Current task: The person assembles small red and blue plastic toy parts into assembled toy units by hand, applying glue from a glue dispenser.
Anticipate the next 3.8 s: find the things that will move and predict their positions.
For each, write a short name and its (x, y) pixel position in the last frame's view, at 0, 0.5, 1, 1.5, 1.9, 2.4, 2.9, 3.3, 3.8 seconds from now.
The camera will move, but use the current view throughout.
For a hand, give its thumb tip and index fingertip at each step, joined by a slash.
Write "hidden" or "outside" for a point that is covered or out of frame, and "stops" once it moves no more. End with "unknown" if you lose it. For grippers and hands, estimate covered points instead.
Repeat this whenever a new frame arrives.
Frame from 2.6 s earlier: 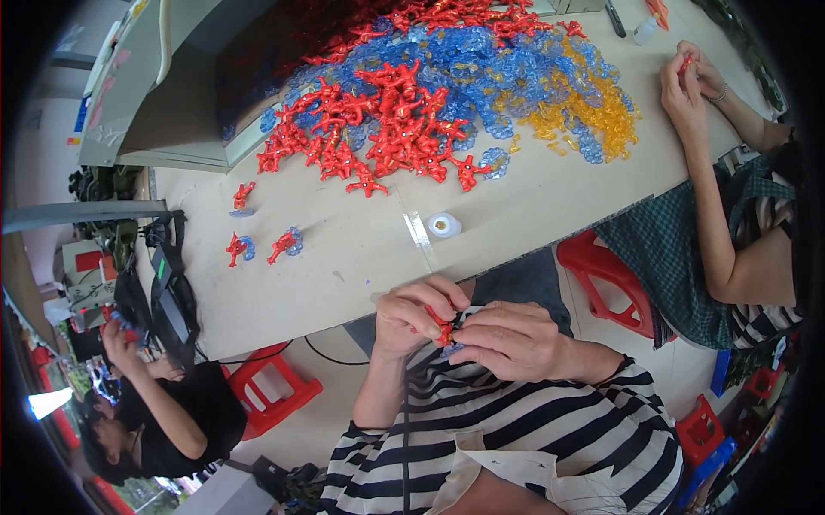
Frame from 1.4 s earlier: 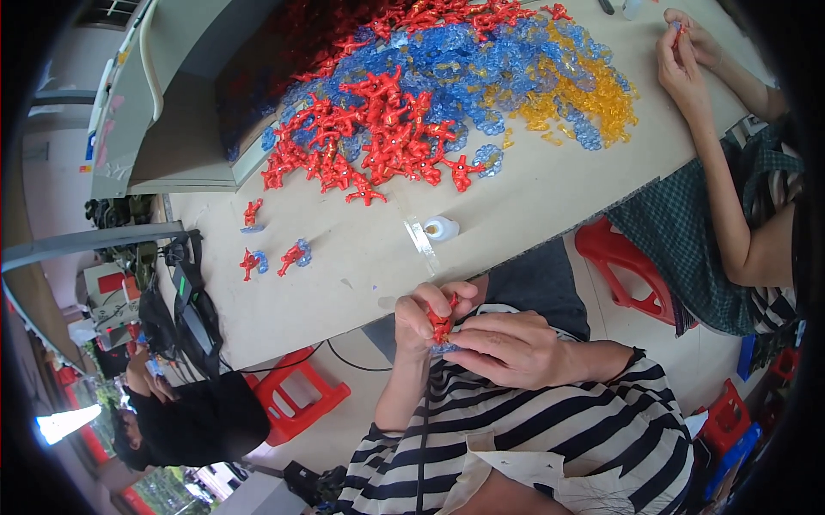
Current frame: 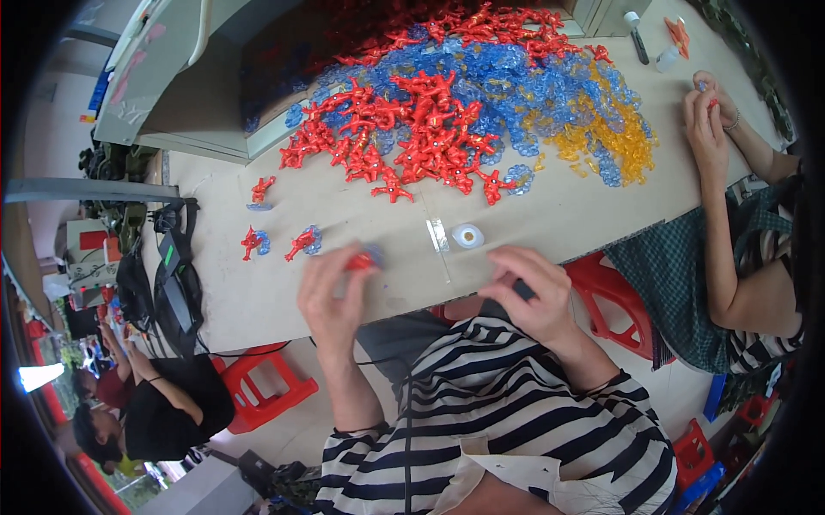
glue bottle with yellow nozzle: (468, 237) (475, 241) (510, 253) (527, 308) (517, 308) (526, 311) (540, 291) (457, 236) (455, 235)
red figure on blue base: (363, 260) (332, 269) stops
red plastic figure: hidden hidden (428, 247) (440, 296) (440, 299) (445, 300) (443, 298) (430, 299) (443, 301)
translucent blue base: (518, 179) (518, 179) (518, 179) (518, 179) (518, 179) (518, 179) (518, 179) (518, 179) (532, 202)
left hand: (379, 275)/(368, 253) (406, 195)/(386, 186) (420, 255)/(416, 238) (425, 298)/(436, 271) (425, 302)/(434, 274) (432, 304)/(437, 279) (435, 307)/(438, 271) (426, 308)/(426, 286) (432, 307)/(440, 285)
right hand: (486, 287)/(494, 256) (477, 254)/(484, 221) (498, 268)/(503, 237) (506, 318)/(515, 279) (497, 318)/(506, 283) (504, 323)/(509, 288) (516, 309)/(524, 270) (456, 255)/(458, 221) (544, 217)/(548, 191)

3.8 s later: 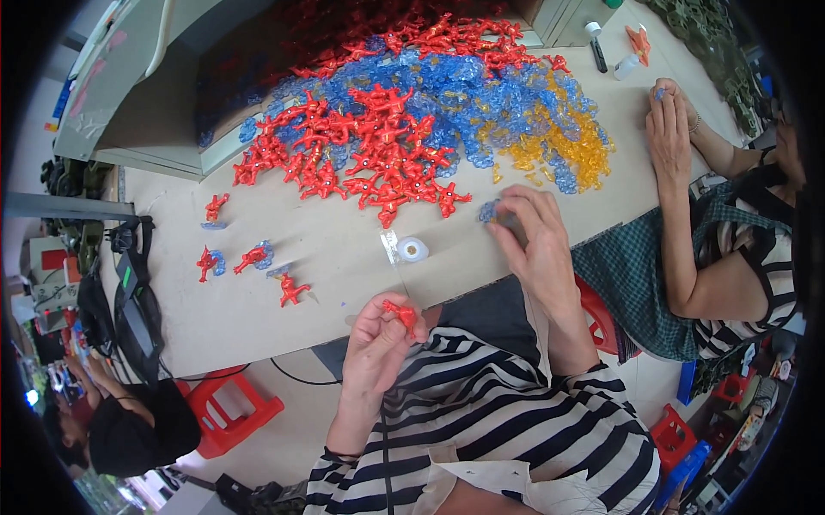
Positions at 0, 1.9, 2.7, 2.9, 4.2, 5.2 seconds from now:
red plastic figure: (404, 315) (430, 336) (426, 341) (424, 339) (386, 319) (223, 239)
translucent blue base: (489, 212) (450, 343) (438, 360) (440, 358) (405, 315) hidden
left hand: (393, 322)/(399, 300) (434, 335)/(431, 327) (426, 346)/(414, 345) (427, 348)/(414, 347) (385, 319)/(384, 306) (357, 218)/(336, 187)
right hand: (501, 226)/(505, 201) (458, 345)/(455, 327) (444, 362)/(444, 344) (443, 360)/(446, 341) (437, 336)/(437, 311) (420, 268)/(420, 236)

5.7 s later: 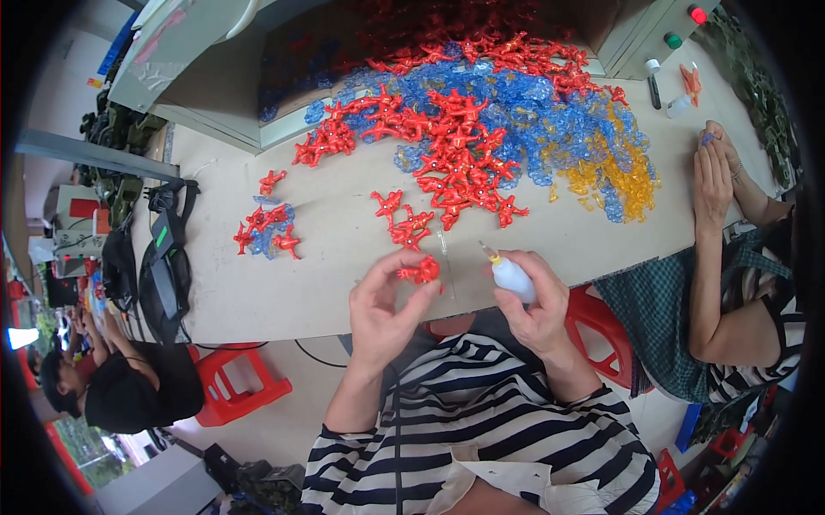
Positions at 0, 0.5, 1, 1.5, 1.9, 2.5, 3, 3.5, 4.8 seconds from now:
glue bottle with yellow nozzle: (512, 277) (517, 327) (511, 322) (513, 326) (510, 273) (473, 254) stops
red plastic figure: (421, 272) (430, 306) (437, 307) (442, 309) (441, 309) (439, 316) (460, 322) (478, 322) (471, 333)
translucent blue base: hidden hidden hidden hidden hidden hidden (529, 250) (501, 301) (492, 336)
left hand: (436, 285)/(420, 258) (420, 312)/(424, 276) (428, 314)/(431, 285) (433, 316)/(437, 289) (428, 316)/(433, 289) (431, 318)/(437, 281) (452, 326)/(463, 303) (466, 322)/(481, 308) (470, 334)/(467, 328)
right hand: (492, 291)/(505, 255) (495, 337)/(505, 302) (493, 334)/(502, 301) (494, 339)/(501, 304) (498, 284)/(502, 253) (546, 181)/(554, 171) (536, 257)/(544, 232) (505, 313)/(500, 288) (494, 341)/(489, 322)

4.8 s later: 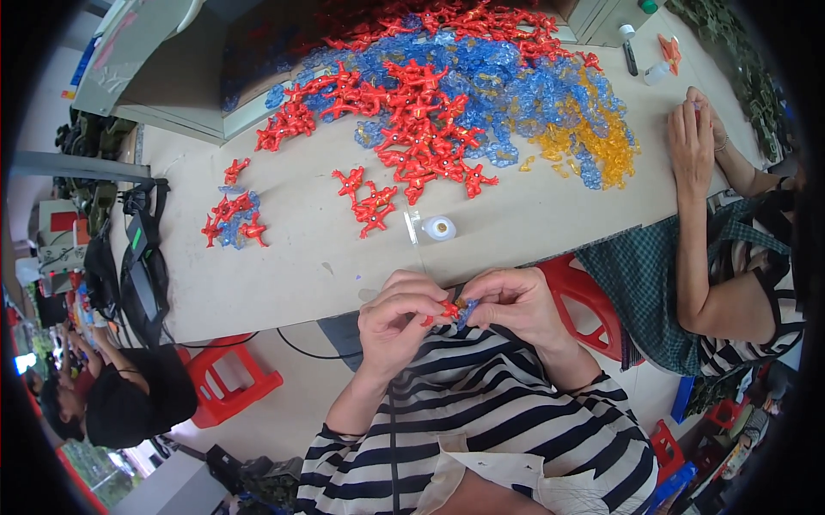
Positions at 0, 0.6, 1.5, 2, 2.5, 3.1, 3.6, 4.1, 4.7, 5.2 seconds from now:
glue bottle with yellow nozzle: (440, 228) (440, 228) (440, 228) (440, 228) (440, 228) (440, 228) (440, 228) (475, 245) (486, 304) (486, 310)
red plastic figure: (445, 312) (446, 315) (439, 321) (443, 333) (444, 321) (436, 320) (357, 276) (292, 237) stops
translucent blue base: (467, 313) (463, 318) (450, 339) (451, 355) (461, 338) (455, 320) (378, 277) (303, 232) stops
red plastic figure: (379, 197) (379, 197) (379, 197) (379, 197) (379, 197) (379, 197) (379, 197) (382, 208) (417, 300) (412, 296)
left hand: (444, 313)/(439, 307) (440, 313)/(443, 312) (439, 329)/(433, 328) (436, 344)/(435, 343) (447, 332)/(448, 328) (426, 315)/(433, 311) (345, 232)/(330, 207) (374, 220)/(374, 201) (408, 299)/(420, 280) (416, 306)/(414, 276)
right hand: (470, 318)/(463, 298) (466, 323)/(461, 306) (457, 344)/(459, 324) (458, 348)/(456, 333) (458, 336)/(460, 322) (452, 321)/(448, 303) (458, 263)/(466, 224) (462, 258)/(471, 229) (465, 315)/(469, 276) (466, 322)/(470, 285)

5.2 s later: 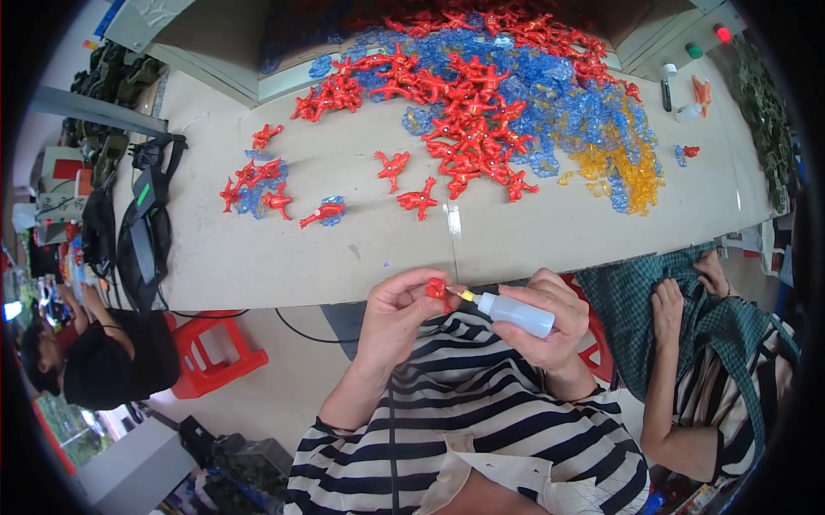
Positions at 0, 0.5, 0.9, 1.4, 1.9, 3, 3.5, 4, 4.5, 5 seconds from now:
glue bottle with yellow nozzle: (517, 313) (522, 317) (528, 312) (477, 227) stops
red plastic figure: (438, 291) (442, 291) (443, 291) (428, 286) (437, 286) (467, 301) (468, 296) (471, 309) (462, 317) (465, 321)
translucent blue base: hidden hidden hidden (547, 166) (547, 173) (504, 303) (496, 302) (494, 314) (485, 331) (478, 338)
left hand: (441, 301)/(443, 271) (448, 304)/(449, 274) (451, 303)/(451, 275) (436, 304)/(437, 273) (431, 289)/(436, 260) (468, 311)/(467, 291) (470, 308)/(468, 285) (472, 313)/(473, 299) (465, 324)/(464, 310) (464, 331)/(460, 316)
right hand: (492, 323)/(504, 286) (495, 326)/(507, 290) (502, 323)/(513, 289) (475, 243)/(482, 211) (556, 183)/(561, 167) (492, 333)/(503, 282) (479, 336)/(498, 287) (491, 316)/(493, 295) (482, 332)/(488, 314) (472, 344)/(484, 324)

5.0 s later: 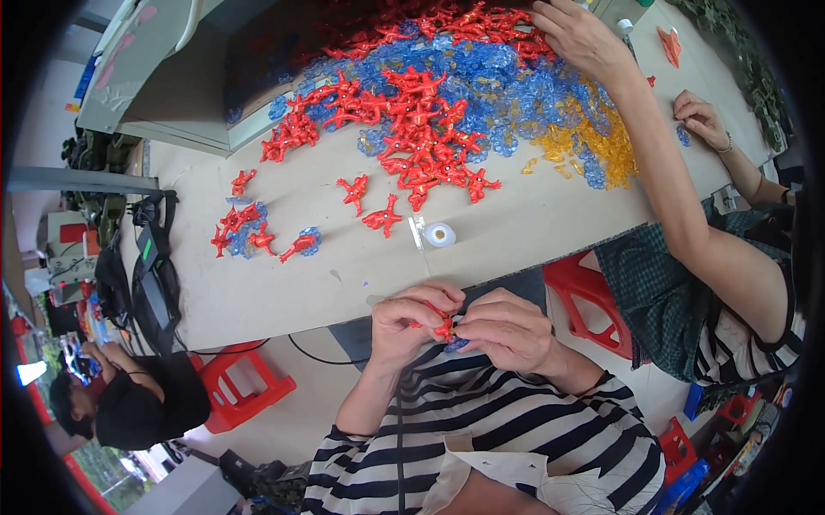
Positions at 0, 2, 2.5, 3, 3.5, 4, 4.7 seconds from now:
glue bottle with yellow nozzle: (438, 236) (438, 236) (476, 260) (514, 300) (486, 308) (487, 308) (502, 278)
red plastic figure: (442, 328) hidden (324, 243) stops
translucent blue base: (456, 344) hidden (334, 243) stops
red plastic figure: (383, 218) (387, 222) (433, 278) (413, 297) (401, 285) (400, 286) (405, 294)
left hand: (446, 337)/(440, 324) (383, 237)/(378, 205) (444, 292)/(431, 258) (413, 301)/(410, 277) (388, 286)/(403, 274) (386, 287)/(404, 274) (393, 296)/(407, 278)
right hand: (456, 349)/(461, 329) (447, 259)/(453, 227) (466, 273)/(473, 246) (492, 313)/(501, 275) (469, 319)/(474, 281) (471, 320)/(474, 283) (484, 294)/(487, 258)

